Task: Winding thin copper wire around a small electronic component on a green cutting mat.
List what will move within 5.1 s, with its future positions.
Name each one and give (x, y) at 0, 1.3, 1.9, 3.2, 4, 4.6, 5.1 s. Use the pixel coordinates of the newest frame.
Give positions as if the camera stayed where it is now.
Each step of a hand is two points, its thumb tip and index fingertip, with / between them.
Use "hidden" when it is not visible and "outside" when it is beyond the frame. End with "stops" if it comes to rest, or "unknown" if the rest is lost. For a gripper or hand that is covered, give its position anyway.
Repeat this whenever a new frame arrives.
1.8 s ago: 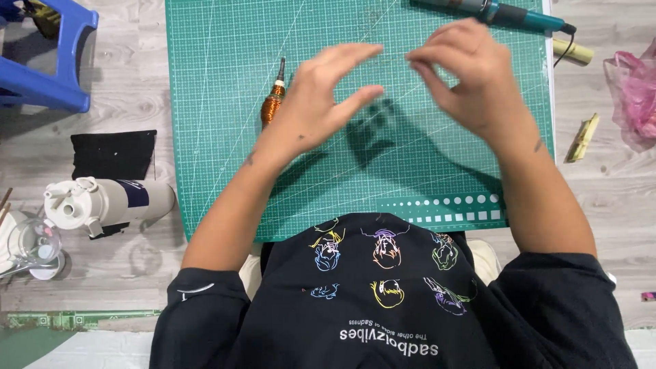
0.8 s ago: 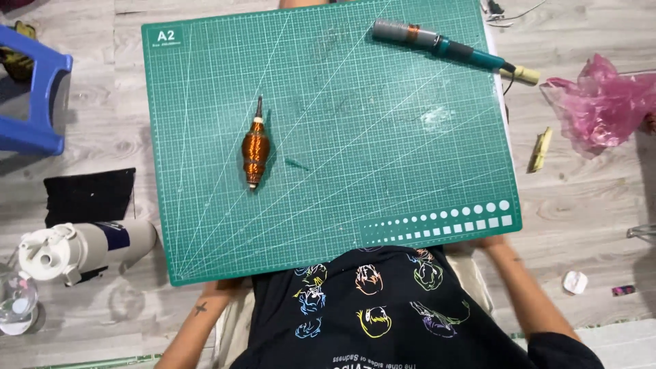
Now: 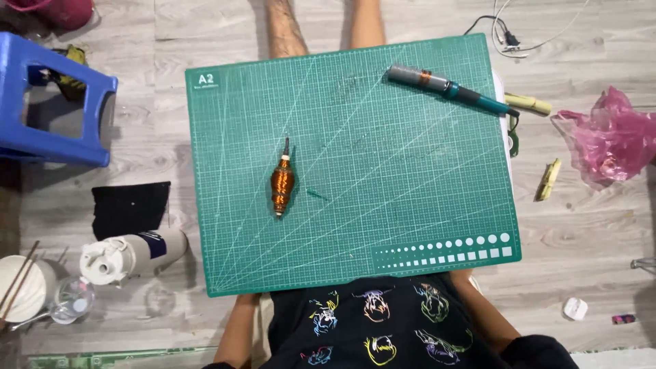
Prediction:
copper wire coil on a spindle: (282, 182) (282, 182) (282, 182) (293, 145) (293, 180) (300, 194) (306, 229)
left hand: (248, 232)/(245, 235) (257, 306)/(256, 307) (238, 150)/(281, 140) (310, 164)/(287, 132) (284, 185)/(298, 180) (307, 194)/(298, 201) (302, 224)/(302, 224)
right hand: (468, 220)/(467, 218) (622, 229)/(576, 218) (280, 203)/(283, 198) (310, 153)/(296, 170) (324, 184)/(318, 202) (316, 191)/(322, 201) (325, 188)/(326, 197)

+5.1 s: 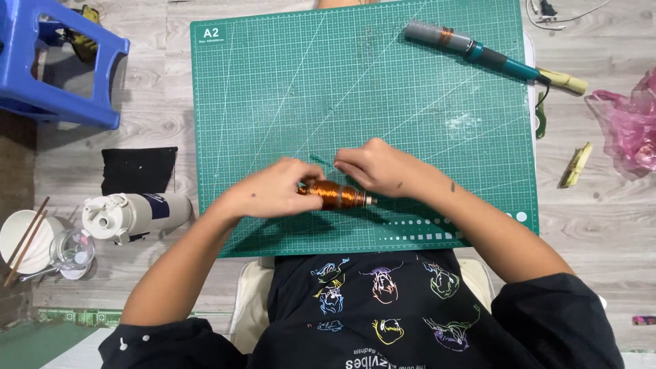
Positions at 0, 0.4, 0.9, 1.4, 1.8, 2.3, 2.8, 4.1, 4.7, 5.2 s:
copper wire coil on a spindle: (328, 194) (328, 154) (327, 189) (315, 141) (324, 181) (320, 146) (318, 150) (313, 141) (324, 134) (321, 156)
left hand: (322, 195)/(322, 197) (325, 159)/(319, 172) (328, 189)/(316, 195) (308, 149)/(309, 160) (318, 183)/(318, 187) (318, 154)/(311, 164) (306, 156)/(319, 160) (303, 147)/(317, 146) (323, 140)/(330, 145) (314, 163)/(324, 156)
right hand: (344, 164)/(344, 174) (347, 171)/(345, 176) (344, 154)/(337, 155) (339, 168)/(339, 177) (339, 161)/(333, 167) (337, 162)/(340, 164) (339, 162)/(346, 167) (344, 146)/(349, 154) (338, 135)/(351, 144) (339, 150)/(343, 155)

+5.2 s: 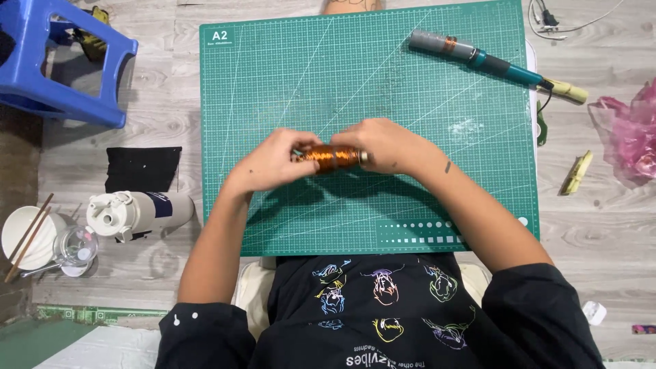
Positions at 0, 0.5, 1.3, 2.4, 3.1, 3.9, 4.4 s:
copper wire coil on a spindle: (326, 158) (328, 147) (328, 95) (333, 98) (333, 102) (325, 94) (323, 90)
left hand: (318, 164)/(328, 157) (335, 150)/(331, 155) (343, 102)/(340, 107) (350, 109)/(344, 106) (352, 118)/(344, 96) (348, 104)/(343, 90) (340, 97)/(340, 92)
right hand: (343, 152)/(347, 157) (341, 135)/(352, 139) (345, 118)/(347, 120) (352, 104)/(350, 106) (350, 111)/(348, 103) (352, 103)/(349, 98) (354, 105)/(355, 92)

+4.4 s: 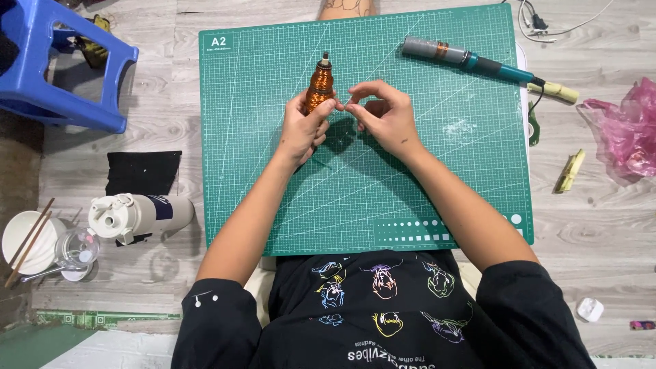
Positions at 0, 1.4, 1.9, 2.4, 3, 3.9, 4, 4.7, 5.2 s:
copper wire coil on a spindle: (319, 91) (322, 91) (322, 93) (322, 90) (321, 87) (319, 87) (314, 84) (347, 144) (350, 138)
left hand: (336, 98)/(335, 93) (338, 100)/(336, 95) (339, 101)/(334, 101) (338, 97)/(337, 97) (337, 93)/(336, 91) (334, 92)/(336, 93) (328, 91)/(330, 91) (358, 166)/(351, 141) (359, 157)/(354, 142)
right hand: (349, 105)/(350, 92) (362, 94)/(360, 108) (355, 101)/(350, 107) (361, 104)/(356, 104) (356, 110)/(348, 81) (353, 116)/(363, 137) (353, 117)/(363, 137) (357, 114)/(359, 113) (358, 124)/(356, 121)

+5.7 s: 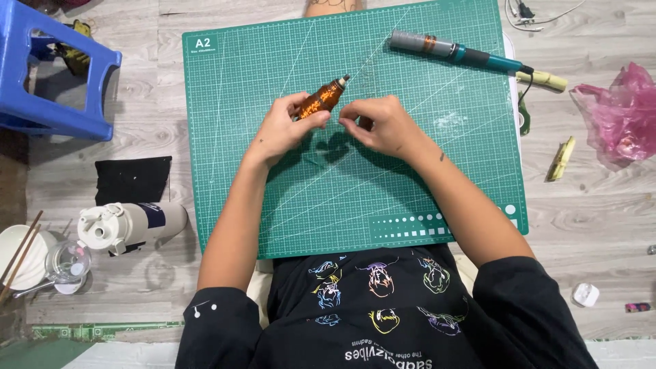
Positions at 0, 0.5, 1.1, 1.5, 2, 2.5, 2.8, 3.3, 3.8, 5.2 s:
copper wire coil on a spindle: (319, 103) (334, 149) (330, 113) (318, 110) (343, 157) (331, 112) (324, 107) (341, 149) (339, 134) (345, 144)
left hand: (332, 117)/(326, 113) (343, 165)/(338, 154) (341, 135)/(336, 123) (330, 128)/(320, 132) (351, 176)/(338, 170) (342, 122)/(336, 126) (333, 116)/(327, 123) (345, 164)/(340, 159) (352, 153)/(345, 151) (358, 160)/(350, 152)

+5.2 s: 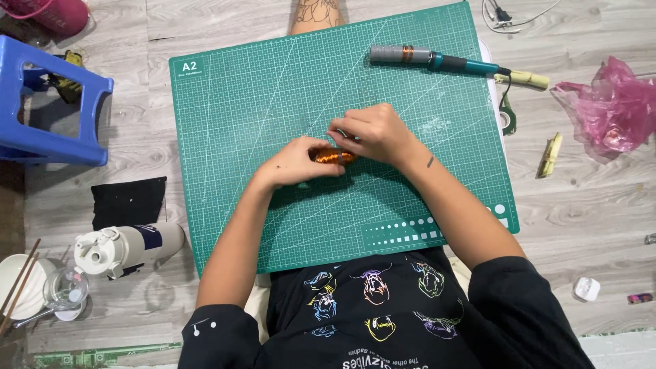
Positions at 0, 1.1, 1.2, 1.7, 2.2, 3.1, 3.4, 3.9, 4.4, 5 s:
copper wire coil on a spindle: (331, 156) (324, 159) (329, 164) (320, 140) (306, 116) (333, 172) (323, 156) (314, 129) (302, 112) (323, 159)
left hand: (344, 170)/(337, 163) (329, 175)/(317, 148) (336, 182)/(325, 152) (341, 153)/(333, 145) (318, 128)/(313, 129) (339, 192)/(331, 147) (341, 173)/(340, 146) (328, 150)/(323, 126) (313, 124)/(306, 107) (325, 179)/(317, 142)
right hand: (330, 131)/(330, 128) (328, 136)/(331, 135) (329, 131)/(334, 131) (326, 140)/(333, 138) (325, 141)/(321, 139) (327, 139)/(327, 136) (324, 145)/(328, 141) (323, 141)/(327, 141) (328, 137)/(330, 135) (329, 136)/(329, 133)

